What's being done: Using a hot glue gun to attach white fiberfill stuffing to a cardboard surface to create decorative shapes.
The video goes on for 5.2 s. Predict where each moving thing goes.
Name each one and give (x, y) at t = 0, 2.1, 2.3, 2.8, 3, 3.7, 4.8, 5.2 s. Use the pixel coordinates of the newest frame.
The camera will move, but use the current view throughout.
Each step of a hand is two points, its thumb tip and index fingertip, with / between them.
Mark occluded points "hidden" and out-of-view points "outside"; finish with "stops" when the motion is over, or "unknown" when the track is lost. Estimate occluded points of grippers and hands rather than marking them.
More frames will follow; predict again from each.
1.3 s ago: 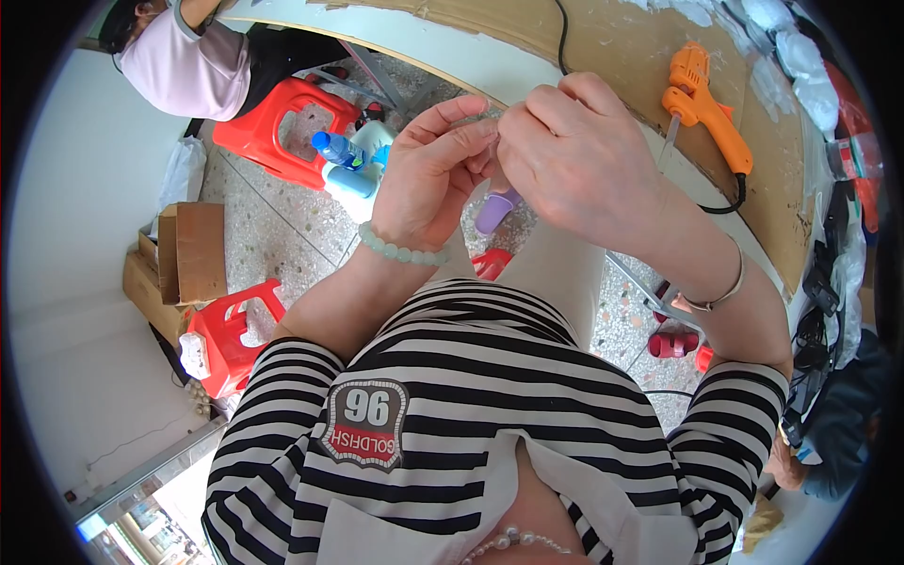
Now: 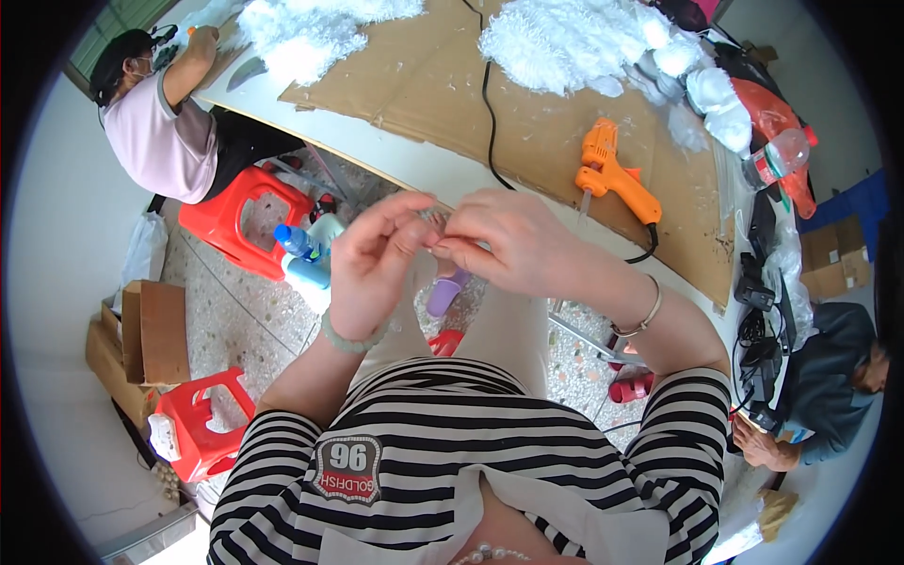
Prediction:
white fluffy fabric cutout with ribbed backing: hidden (527, 56) (503, 93) (514, 99) (535, 97) (506, 101) (489, 167) (484, 141)
right hand: (453, 254)/(445, 236) (566, 54)/(573, 65) (547, 86)/(552, 94) (552, 93)/(553, 99) (573, 94)/(570, 99) (567, 61)/(559, 69) (514, 110)/(521, 133) (495, 119)/(485, 100)

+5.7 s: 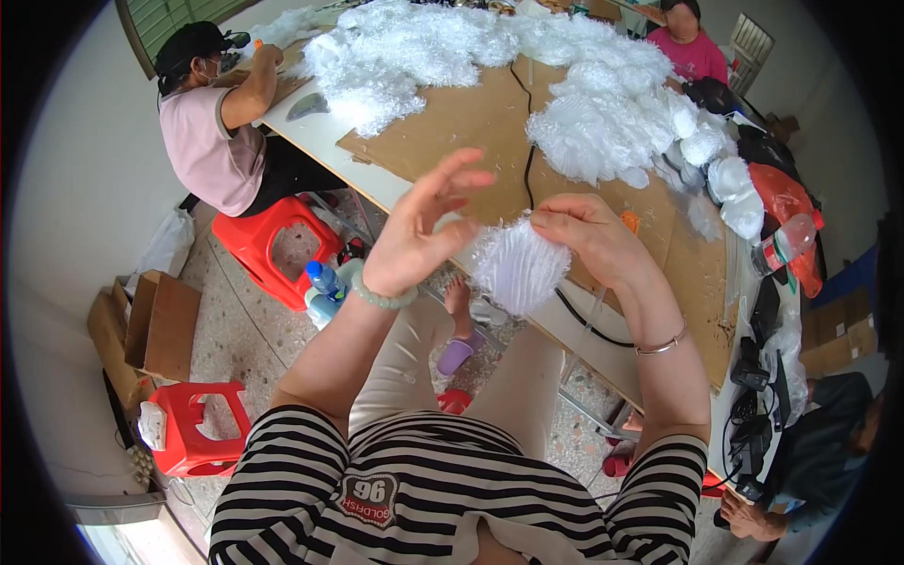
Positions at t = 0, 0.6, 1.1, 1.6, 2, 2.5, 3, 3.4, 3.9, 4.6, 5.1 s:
orange hot glue gun: (627, 223) (627, 223) (625, 258) (653, 283) (663, 306) stops
white fluffy fabric cutout with ribbed backing: (520, 263) (497, 272) (417, 262) (550, 257) (618, 278) (614, 247) (588, 240) (584, 230) (590, 217) (602, 221) (618, 229)
left hand: (469, 223)/(478, 158) (486, 247)/(502, 196) (434, 240)/(446, 206) (573, 225)/(589, 214) (645, 246)/(653, 240) (598, 246)/(623, 212) (584, 208)/(602, 189) (587, 199)/(594, 187) (580, 191)/(586, 168) (593, 261)/(608, 237) (610, 259)/(616, 233)
right hand: (535, 214)/(528, 229) (530, 237)/(528, 233) (627, 286)/(646, 253) (658, 311)/(675, 291) (659, 272)/(671, 247) (645, 228)/(634, 219) (632, 246)/(622, 224) (633, 251)/(630, 243) (625, 253)/(622, 250) (645, 248)/(633, 238) (656, 246)/(649, 238)

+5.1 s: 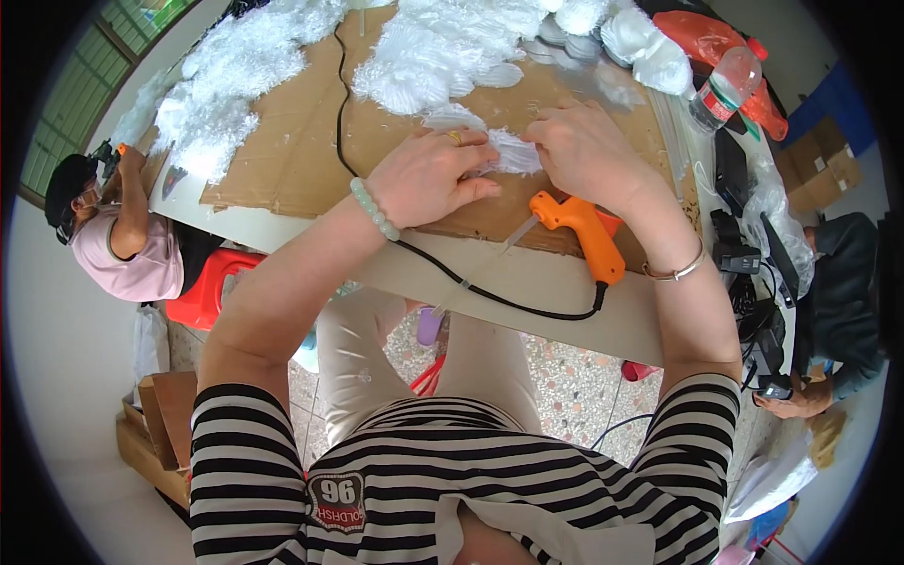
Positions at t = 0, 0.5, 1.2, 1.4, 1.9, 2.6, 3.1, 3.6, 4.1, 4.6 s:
white fluffy fabric cutout with ribbed backing: (494, 145) (493, 141) (488, 151) (488, 151) (519, 152) (493, 151) stops
small translucent mesh piece: hidden hidden hidden (618, 81) (581, 86) (649, 70) (607, 84) (607, 67) (563, 122) (542, 145)
left hand: (492, 187)/(490, 153) (491, 182)/(502, 156) (448, 103)/(451, 104) (507, 155)/(516, 147) (508, 154)/(514, 133) (537, 41)/(536, 39) (594, 13)/(599, 34) (488, 59)/(497, 54) (441, 140)/(451, 134) (448, 169)/(456, 162)
right hand: (551, 145)/(541, 140) (604, 78)/(611, 75) (601, 83)/(616, 85) (635, 68)/(641, 77) (597, 84)/(585, 84) (663, 64)/(651, 63) (628, 76)/(613, 75) (609, 75)/(594, 88) (580, 113)/(571, 115) (566, 140)/(556, 138)

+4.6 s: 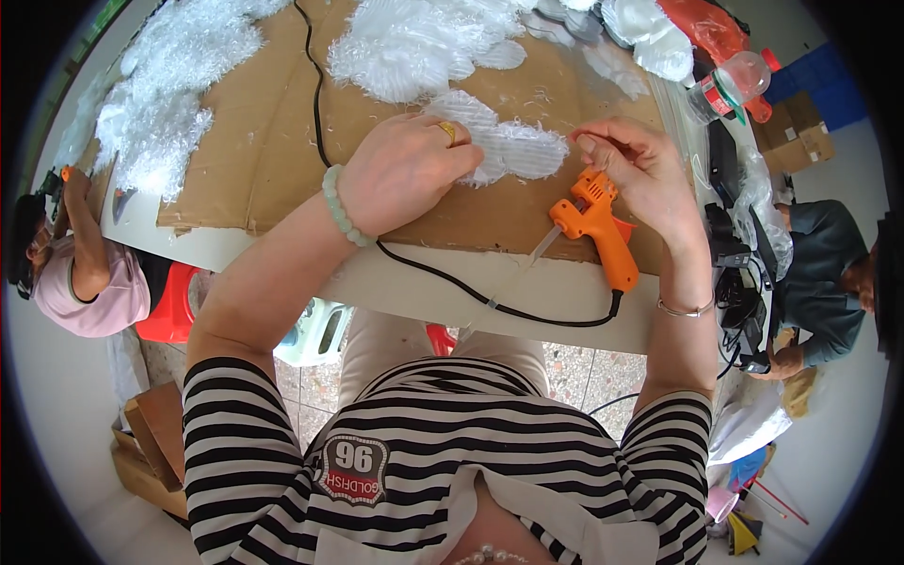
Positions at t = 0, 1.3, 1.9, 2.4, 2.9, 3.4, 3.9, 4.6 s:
orange hot glue gun: (595, 220) (595, 220) (595, 220) (593, 215) (623, 211) (615, 158) (586, 157) (544, 123)
small translucent mesh piece: (559, 144) (521, 148) hidden hidden hidden hidden hidden hidden
left hand: (453, 167)/(462, 160) (445, 160)/(462, 151) (454, 174)/(458, 163) (458, 180)/(456, 167) (460, 182)/(457, 163) (453, 185)/(449, 174) stops
right hand: (587, 143)/(574, 137) (548, 171)/(547, 162) (619, 160)/(610, 136) (608, 259)/(633, 192) (636, 245)/(640, 213) (635, 207)/(599, 168) (604, 183)/(573, 173) (556, 148)/(540, 143)

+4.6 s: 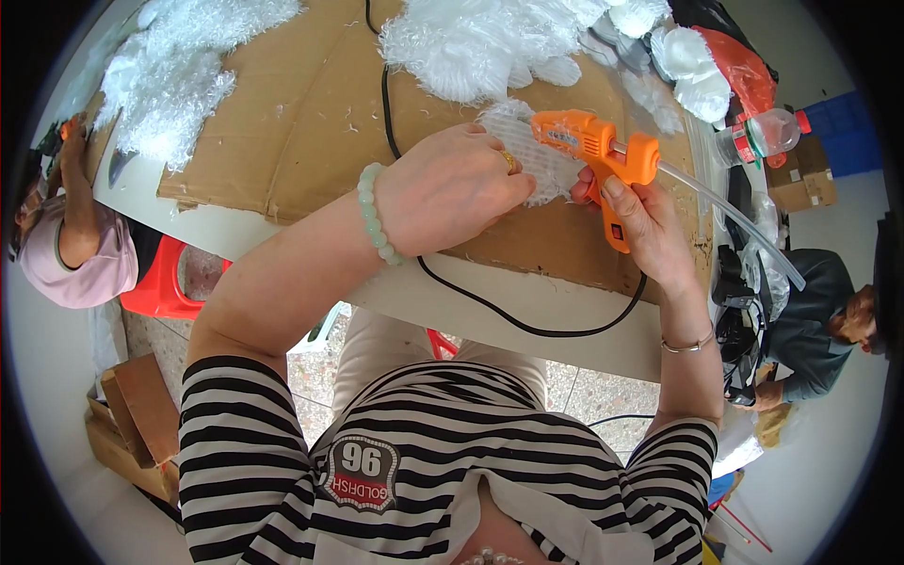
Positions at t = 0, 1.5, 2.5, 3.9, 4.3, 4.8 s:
orange hot glue gun: (602, 153) (641, 195) (657, 205) (646, 196) (645, 196) (627, 176)
right hand: (610, 180)/(588, 168) (649, 226)/(633, 207) (658, 233)/(650, 220) (645, 226)/(645, 210) (642, 230)/(641, 210) (629, 210)/(624, 195)

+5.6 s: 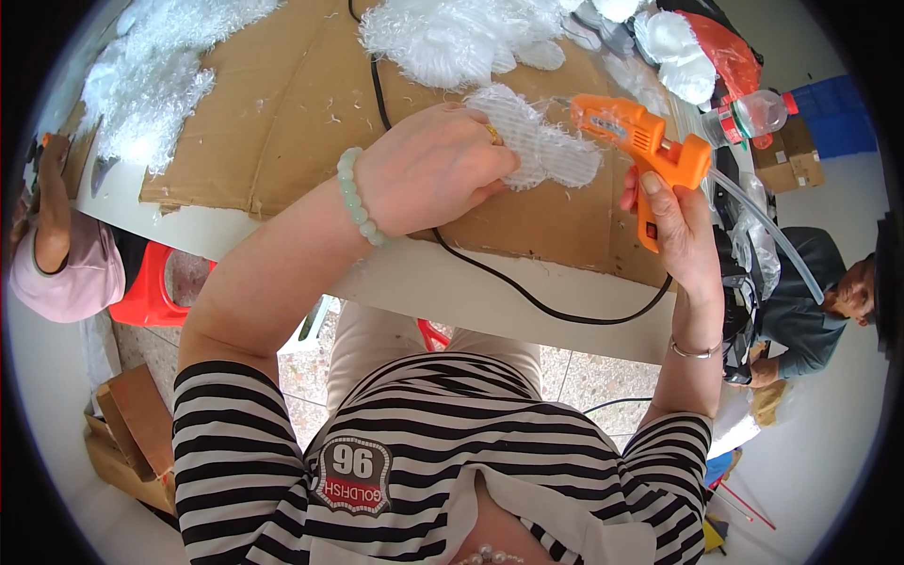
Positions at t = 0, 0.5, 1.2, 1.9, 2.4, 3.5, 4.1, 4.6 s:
orange hot glue gun: (650, 147) (707, 185) (675, 199) (682, 202) (681, 198) (655, 178) (651, 180) (609, 159)
left hand: (494, 180)/(490, 171) (497, 157)/(507, 144) (555, 135)/(574, 132) (565, 152)/(592, 149) (549, 124)/(578, 121) (479, 82)/(532, 56) (471, 96)/(530, 75) (456, 79)/(501, 47)
right hand: (646, 176)/(628, 172) (722, 203)/(674, 200) (681, 218)/(645, 222) (689, 218)/(653, 218) (686, 220)/(650, 217) (659, 199)/(624, 204) (655, 203)/(622, 202) (616, 185)/(585, 186)

